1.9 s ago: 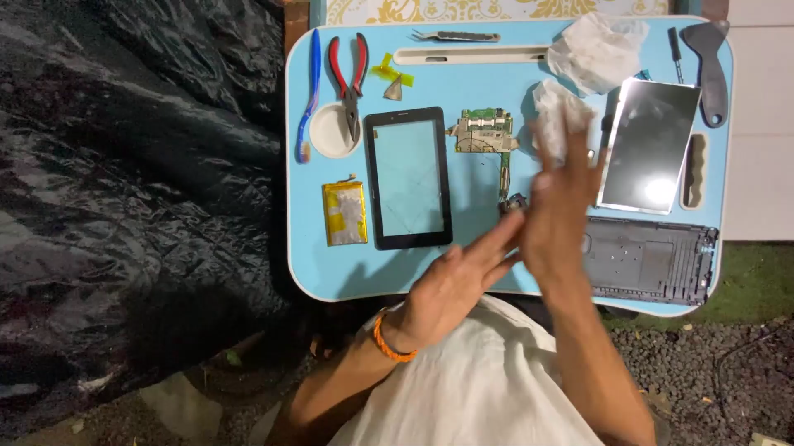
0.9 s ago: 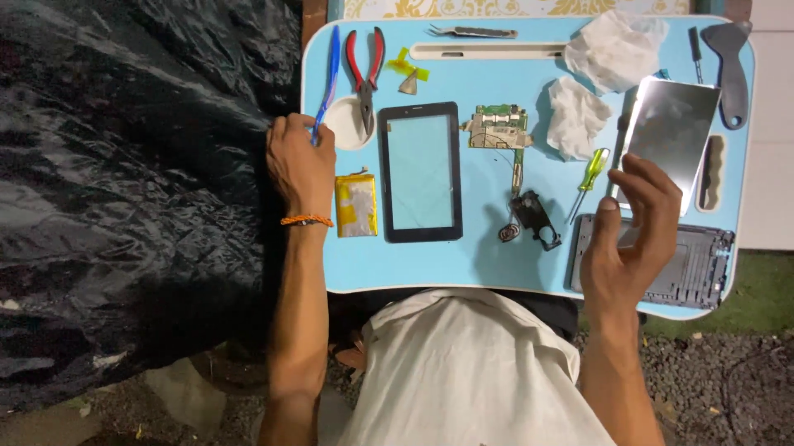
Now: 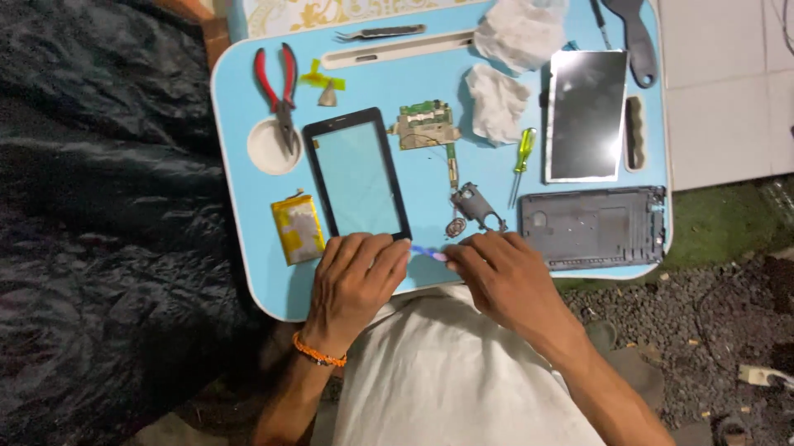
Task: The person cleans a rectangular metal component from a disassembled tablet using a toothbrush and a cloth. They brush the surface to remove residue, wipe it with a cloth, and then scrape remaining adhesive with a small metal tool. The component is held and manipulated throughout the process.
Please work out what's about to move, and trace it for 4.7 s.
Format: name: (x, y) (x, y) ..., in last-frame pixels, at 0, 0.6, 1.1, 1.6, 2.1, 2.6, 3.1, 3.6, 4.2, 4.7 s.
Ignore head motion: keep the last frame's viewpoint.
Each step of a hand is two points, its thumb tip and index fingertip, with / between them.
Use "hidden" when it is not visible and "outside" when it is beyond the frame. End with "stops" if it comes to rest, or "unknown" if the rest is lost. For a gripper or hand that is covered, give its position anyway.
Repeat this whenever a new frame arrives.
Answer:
blue toothbrush: (427, 253) (694, 214) (681, 175) (627, 126) (634, 97) (658, 126) (476, 207) (472, 246) (457, 215) (451, 243)
metal-backed tablet display panel: (586, 116) (586, 116) (586, 116) (586, 116) (581, 113) (567, 136) (405, 191) (377, 188) (376, 190) (364, 197)
left hand: (407, 251)/(405, 245) (423, 234)/(430, 221) (444, 231)/(456, 223) (432, 225)/(443, 219) (427, 222)/(440, 215) (448, 205)/(440, 157) (353, 182)/(435, 155) (322, 181)/(405, 138) (316, 183)/(377, 150) (313, 173)/(378, 145)
right hand: (453, 258)/(446, 255) (661, 226)/(679, 231) (646, 192)/(662, 199) (592, 142)/(630, 131) (606, 129)/(623, 128) (596, 165)/(612, 160) (474, 229)/(451, 232) (488, 264)/(486, 240) (484, 230)/(474, 224) (494, 257)/(481, 252)

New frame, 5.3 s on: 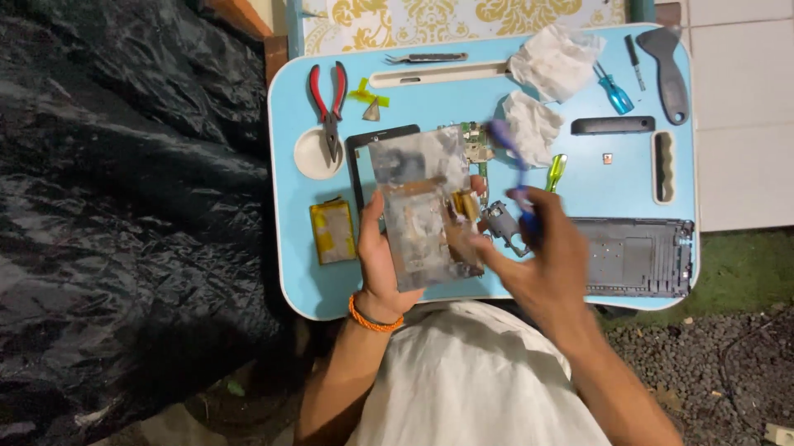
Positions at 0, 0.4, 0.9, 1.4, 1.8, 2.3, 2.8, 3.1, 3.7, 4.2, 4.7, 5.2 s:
blue toothbrush: (520, 176) (505, 168) (489, 176) (488, 178) (495, 181) (504, 173) (514, 209) (514, 199) (503, 207) (501, 222) (484, 256) (489, 247)
metal-backed tablet display panel: (426, 208) (422, 217) (415, 217) (427, 221) (434, 222) (430, 222) (426, 218) (431, 217) (431, 220) (440, 222) stops
left hand: (382, 194)/(427, 174) (388, 215)/(367, 191) (376, 190)/(416, 169) (386, 198)/(407, 193) (386, 203)/(386, 201) (371, 196)/(423, 208) (372, 195)/(425, 191) (383, 195)/(458, 187) (385, 198)/(453, 186) (395, 200)/(456, 189) (397, 198)/(463, 191) (392, 198)/(462, 193)
right hand: (473, 238)/(515, 198) (483, 210)/(477, 209) (459, 209)/(465, 207) (471, 214)/(468, 222) (477, 216)/(479, 228) (478, 219)/(489, 223) (532, 226)/(507, 229) (561, 190)/(544, 184) (569, 194)/(537, 184) (578, 201)/(537, 201) (541, 252)/(509, 240) (552, 245)/(523, 226)

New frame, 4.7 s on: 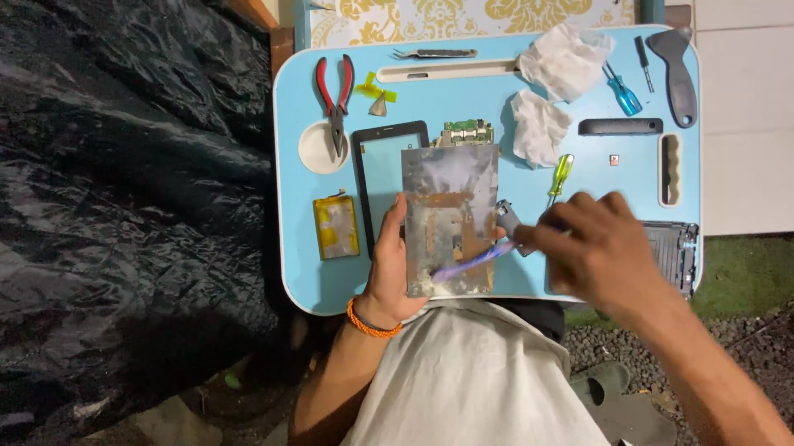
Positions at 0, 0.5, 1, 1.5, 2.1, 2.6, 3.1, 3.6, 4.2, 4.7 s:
blue toothbrush: (490, 254) (495, 245) (515, 235) (524, 234) (534, 262) (550, 258) (482, 212) (472, 236) (474, 267) (486, 278)
metal-backed tablet display panel: (449, 221) (449, 220) (444, 217) (440, 216) (429, 205) (424, 199) (445, 215) (459, 224) (455, 226) (452, 220)
left hand: (405, 194)/(471, 188) (400, 193)/(470, 190) (395, 192)/(475, 187) (397, 193)/(435, 185) (377, 189)/(420, 175) (374, 181)/(448, 168) (394, 203)/(394, 191) (404, 208)/(413, 196) (410, 202)/(486, 203) (405, 193)/(486, 199)
right hand: (547, 251)/(515, 238) (558, 245)/(530, 225) (582, 225)/(553, 217) (597, 223)/(564, 216) (586, 259)/(567, 252) (594, 253)/(584, 243) (546, 235)/(533, 211) (531, 237)/(514, 240) (527, 267)/(515, 271) (538, 280)/(524, 282)

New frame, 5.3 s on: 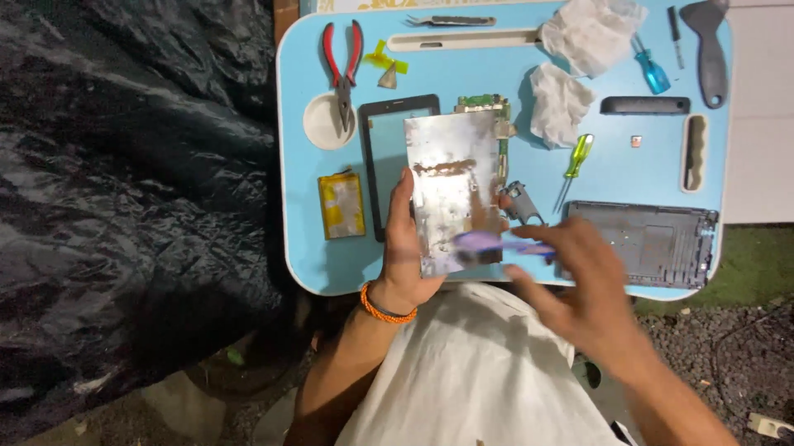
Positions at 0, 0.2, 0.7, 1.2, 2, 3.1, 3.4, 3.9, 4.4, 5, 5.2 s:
blue toothbrush: (511, 245) (441, 277) (426, 269) (437, 287) (449, 257) (473, 233) (462, 228) (517, 11) outside (599, 45) (542, 176)
metal-backed tablet display panel: (454, 193) (456, 189) (462, 190) (456, 193) (469, 200) (460, 207) (456, 207) (438, 216) (431, 214) (415, 192) (424, 181)
left hand: (406, 177)/(451, 158) (406, 170)/(490, 178) (428, 173)/(501, 186) (412, 169)/(494, 185) (427, 183)/(480, 194) (415, 174)/(466, 177) (412, 178)/(467, 187) (398, 189)/(463, 179) (389, 189)/(451, 174) (370, 172)/(433, 153) (375, 163)/(432, 144)
right hand: (507, 274)/(515, 235) (457, 262)/(455, 249) (457, 255)/(459, 247) (460, 260)/(456, 255) (478, 239)/(477, 239) (483, 242)/(476, 221) (484, 235)/(475, 224) (502, 46)/(517, 41) outside (564, 109)/(560, 121) (545, 216)/(533, 206)

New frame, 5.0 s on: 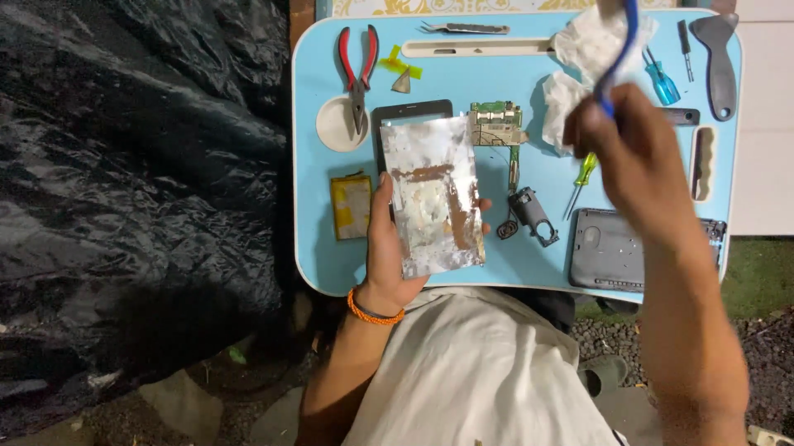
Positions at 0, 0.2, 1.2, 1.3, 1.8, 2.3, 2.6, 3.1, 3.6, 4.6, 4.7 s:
blue toothbrush: (620, 56) (561, 181) (498, 263) (503, 256) (494, 277) (519, 257) (620, 207) (686, 164) (670, 169) (701, 170) (701, 170)
metal-backed tablet display panel: (432, 196) (441, 185) (447, 197) (442, 197) (445, 198) (446, 199) (444, 199) (441, 203) (446, 203) (454, 188) (455, 187)
small crumpled white cloth: (562, 109) (562, 109) (562, 109) (562, 109) (562, 109) (562, 109) (562, 109) (562, 109) (562, 109) (571, 168) (526, 194)
left hand: (388, 175)/(450, 158) (394, 166)/(449, 149) (402, 182)/(392, 174) (395, 184)/(389, 176) (398, 177)/(465, 169) (402, 177)/(474, 165) (397, 179)/(473, 169) (397, 181)/(458, 165) (402, 179)/(461, 164) (403, 169)/(456, 151) (408, 170)/(441, 154)
right hand: (584, 118)/(577, 129) (560, 222)/(547, 212) (521, 278)/(519, 284) (528, 277)/(525, 267) (530, 290)/(510, 290) (553, 270)/(534, 272) (631, 241)/(605, 229) (701, 193)/(696, 165) (677, 184)/(683, 166) (579, 187)/(577, 160) (532, 225)/(538, 192)

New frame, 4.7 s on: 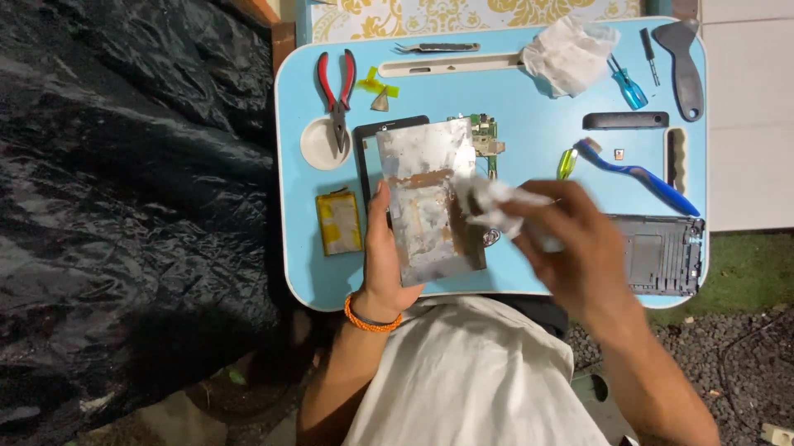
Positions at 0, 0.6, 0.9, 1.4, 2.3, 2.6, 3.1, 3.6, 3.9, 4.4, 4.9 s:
metal-backed tablet display panel: (432, 201) (451, 227) (439, 211) (421, 206) (425, 211) (431, 211) (420, 209) (411, 214) (409, 213) (412, 213) (416, 209)
small crumpled white cloth: (499, 204) (465, 254) (460, 248) (451, 250) (545, 260) (523, 230) (475, 249) (556, 117) (561, 103) stops
small blue-handled screwdrivers: (627, 85) (627, 85) (627, 85) (627, 85) (627, 85) (627, 85) (627, 85) (627, 85) (627, 85) (665, 80) hidden
left hand: (383, 187)/(418, 169) (459, 263)/(401, 201) (451, 231)/(410, 213) (421, 221)/(418, 221) (431, 257)/(407, 209) (432, 265)/(409, 210) (419, 275)/(410, 217) (411, 225)/(434, 234) (409, 219)/(437, 193) (409, 221)/(428, 224) (419, 269)/(412, 221)
right hand: (507, 234)/(509, 201) (486, 267)/(464, 251) (481, 249)/(466, 247) (465, 266)/(460, 245) (565, 249)/(556, 243) (522, 237)/(533, 211) (491, 260)/(486, 266) (544, 119)/(552, 97) (641, 77)/(648, 60) (664, 91)/(665, 76) (655, 165)/(614, 134)

